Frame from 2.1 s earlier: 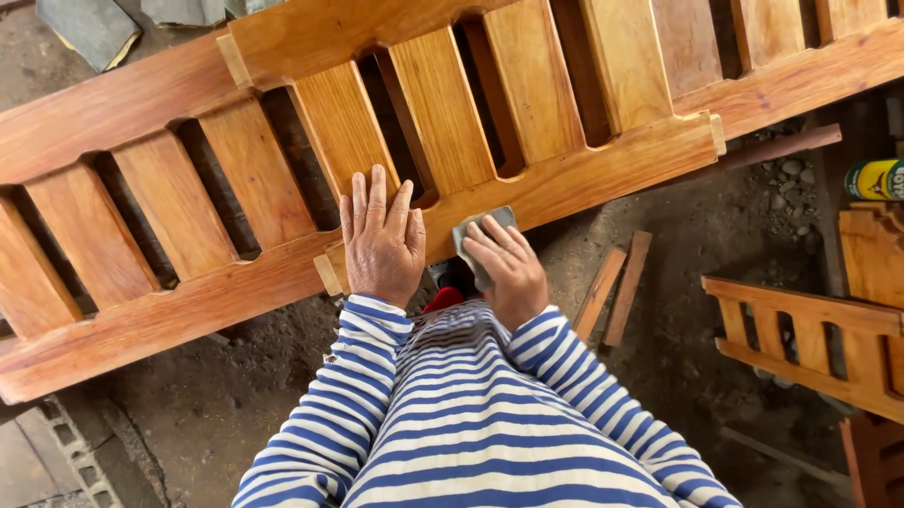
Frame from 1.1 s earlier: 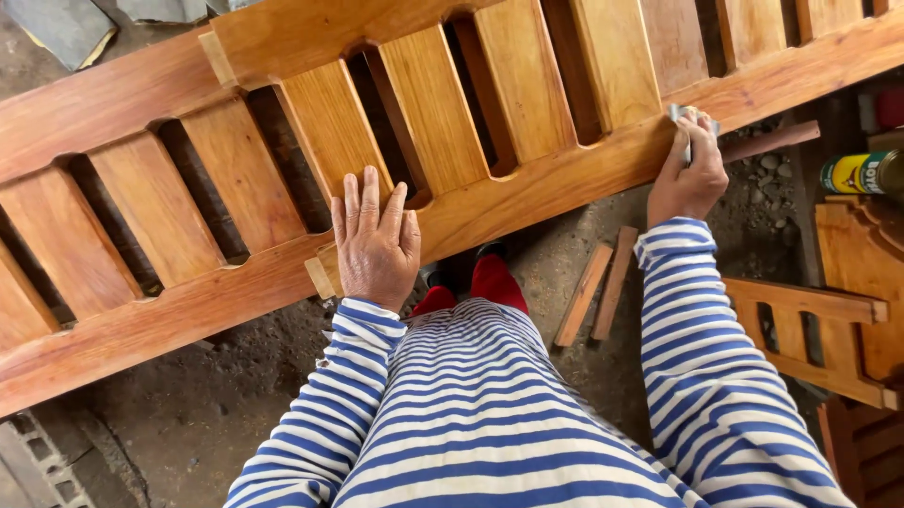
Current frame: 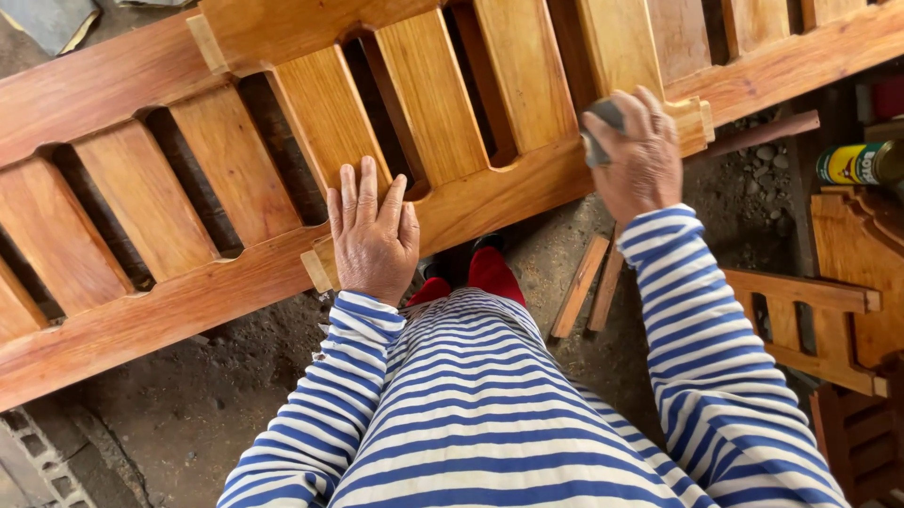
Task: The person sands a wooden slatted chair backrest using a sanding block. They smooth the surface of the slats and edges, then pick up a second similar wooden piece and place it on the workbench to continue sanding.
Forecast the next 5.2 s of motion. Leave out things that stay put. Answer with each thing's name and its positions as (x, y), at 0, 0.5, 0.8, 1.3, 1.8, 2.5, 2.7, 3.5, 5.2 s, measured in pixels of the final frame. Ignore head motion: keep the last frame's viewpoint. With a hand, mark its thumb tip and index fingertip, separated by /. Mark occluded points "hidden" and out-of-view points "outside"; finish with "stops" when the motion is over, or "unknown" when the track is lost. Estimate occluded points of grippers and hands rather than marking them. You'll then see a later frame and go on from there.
folded grey sandpaper block: (605, 127) (486, 229) (448, 230) (332, 206) (329, 211) (382, 213) (384, 213) (479, 132) (576, 66)
left hand: (407, 205)/(402, 176) (433, 224)/(409, 174) (440, 224)/(427, 217) (303, 203)/(308, 223) (296, 210)/(300, 208) (362, 202)/(364, 210) (359, 205)/(363, 214) (472, 130)/(468, 126) unknown
right hand: (592, 139)/(593, 117) (481, 225)/(471, 222) (486, 187)/(468, 172) (494, 194)/(497, 167) (448, 232)/(442, 185) (505, 195)/(502, 164) (515, 189)/(506, 164) (498, 163)/(523, 72) (554, 65)/(559, 37)

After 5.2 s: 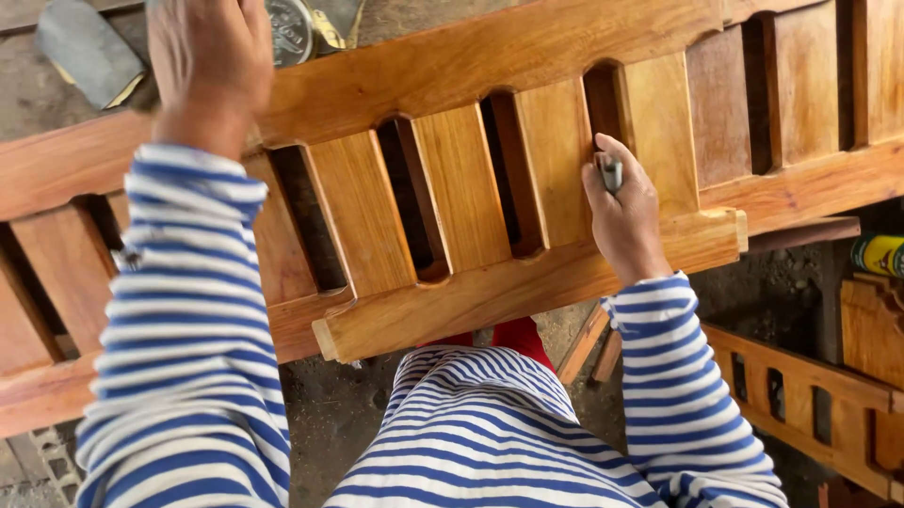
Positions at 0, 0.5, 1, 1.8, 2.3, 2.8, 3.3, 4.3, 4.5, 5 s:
folded grey sandpaper block: (610, 172) (601, 117) (640, 125) (794, 124) (746, 196) (840, 440) (887, 331) (754, 347) (744, 361) (727, 352)
short slatted wooden backrest panel: (497, 172) (506, 169) (521, 178) (574, 139) (542, 170) (538, 224) (539, 272) (675, 368) (672, 368) (655, 347)
thin wooden sanding stick: hidden (306, 280) (221, 230) (191, 169) (295, 269) (104, 257) (249, 268) (553, 314) (558, 280) (554, 265)
right hand: (588, 169)/(596, 141) (550, 122)/(576, 131) (595, 113)/(615, 135) (771, 96)/(813, 44) (710, 163)/(763, 137) (830, 371)/(821, 347) (780, 328)/(825, 255) (674, 378)/(812, 299) (687, 368)/(815, 329) (676, 356)/(783, 294)

